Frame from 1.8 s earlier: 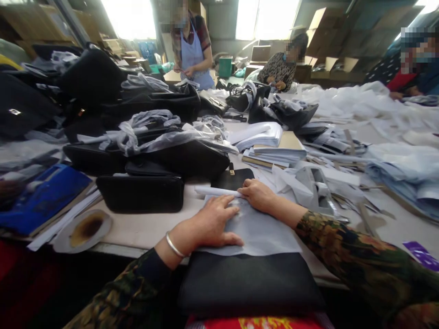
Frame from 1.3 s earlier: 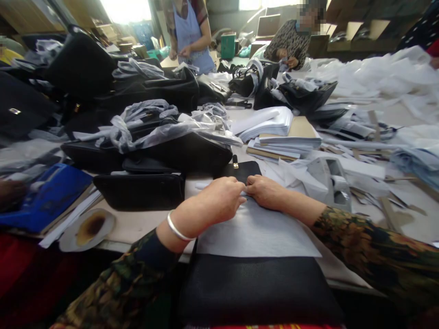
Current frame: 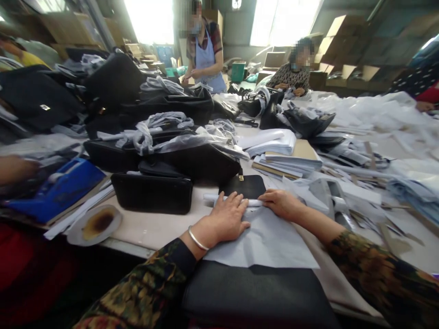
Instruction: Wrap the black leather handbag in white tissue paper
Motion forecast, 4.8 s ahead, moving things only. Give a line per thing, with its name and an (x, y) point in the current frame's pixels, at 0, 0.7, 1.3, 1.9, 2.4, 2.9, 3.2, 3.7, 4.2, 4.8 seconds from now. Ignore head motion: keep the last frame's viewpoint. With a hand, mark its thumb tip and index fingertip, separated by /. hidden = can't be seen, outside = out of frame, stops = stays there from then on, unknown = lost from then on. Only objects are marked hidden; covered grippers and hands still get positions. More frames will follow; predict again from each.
black leather handbag: (255, 260) (255, 260) (257, 267) (262, 296) (260, 303) (256, 309) (254, 307) (253, 304) (252, 310) (249, 317)
white tissue paper sheet: (257, 238) (257, 238) (257, 238) (269, 265) (262, 275) (255, 291) (249, 291) (242, 280) (237, 280) (237, 282)
rolled white paper tube: (241, 201) (245, 203) (257, 211) hidden hidden hidden hidden hidden hidden hidden
left hand: (251, 225)/(250, 202) (252, 225)/(250, 205) (257, 236)/(257, 216) (257, 241)/(258, 219) (251, 253)/(250, 231) (253, 302)/(250, 281) (241, 292)/(240, 275) (224, 262)/(218, 241) (225, 262)/(222, 241) (223, 261)/(222, 236)
right hand: (264, 203)/(257, 202) (260, 188)/(254, 187) (252, 182)/(256, 181) (266, 218)/(262, 219) (261, 223)/(257, 221) (250, 233)/(253, 239) (249, 236)/(252, 241) (250, 245)/(248, 248) (251, 240)/(249, 240) (250, 242)/(251, 241)

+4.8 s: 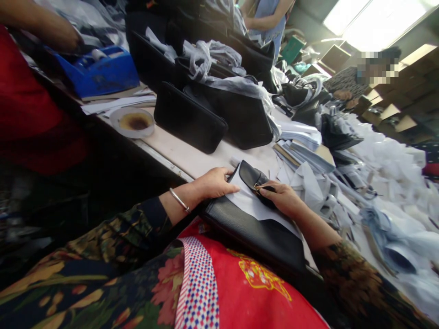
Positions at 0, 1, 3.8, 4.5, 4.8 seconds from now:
black leather handbag: (256, 220) (250, 219) (249, 205) (249, 209) (253, 212)
white tissue paper sheet: (254, 201) (248, 200) (258, 191) (270, 200) (264, 199)
left hand: (240, 190)/(239, 177) (237, 188)/(231, 172) unknown
right hand: (259, 190)/(257, 192) (261, 203)/(256, 202) (297, 189)/(291, 191) (274, 156)/(278, 152) (280, 164)/(278, 161)

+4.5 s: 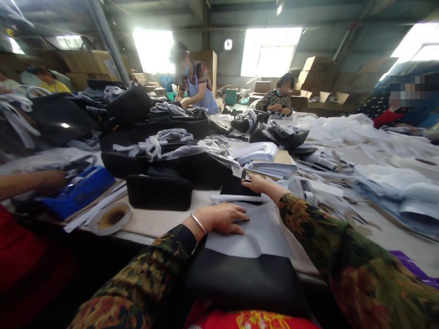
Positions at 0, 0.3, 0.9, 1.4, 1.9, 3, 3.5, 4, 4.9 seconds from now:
rolled white paper tube: (239, 198) (239, 198) (237, 198) (235, 170) (235, 202) (251, 198) (236, 201) (234, 200) (241, 204)
left hand: (244, 232)/(253, 222) (242, 233)/(249, 218) (240, 235)/(247, 217) (241, 236)/(246, 220) (241, 236)/(244, 220) (238, 236)/(244, 219) (254, 205)/(252, 199) (246, 204)/(247, 203) (246, 205)/(248, 205)
right hand: (243, 183)/(245, 178) (248, 189)/(246, 187) (258, 201)/(260, 184) (255, 192)/(254, 190) (254, 208)/(249, 209) (269, 199)/(268, 199) (254, 202)/(256, 202) (252, 202)/(253, 206) (258, 198)/(261, 204)

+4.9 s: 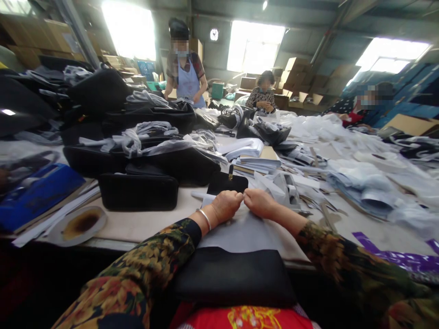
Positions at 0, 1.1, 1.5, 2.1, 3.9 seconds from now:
white tissue paper sheet: (237, 228) (239, 229) (239, 229) (242, 230) (240, 237)
left hand: (234, 201)/(236, 201) (239, 211)/(235, 191) (238, 212)/(228, 203) (234, 246)/(228, 238) (228, 239)/(232, 214)

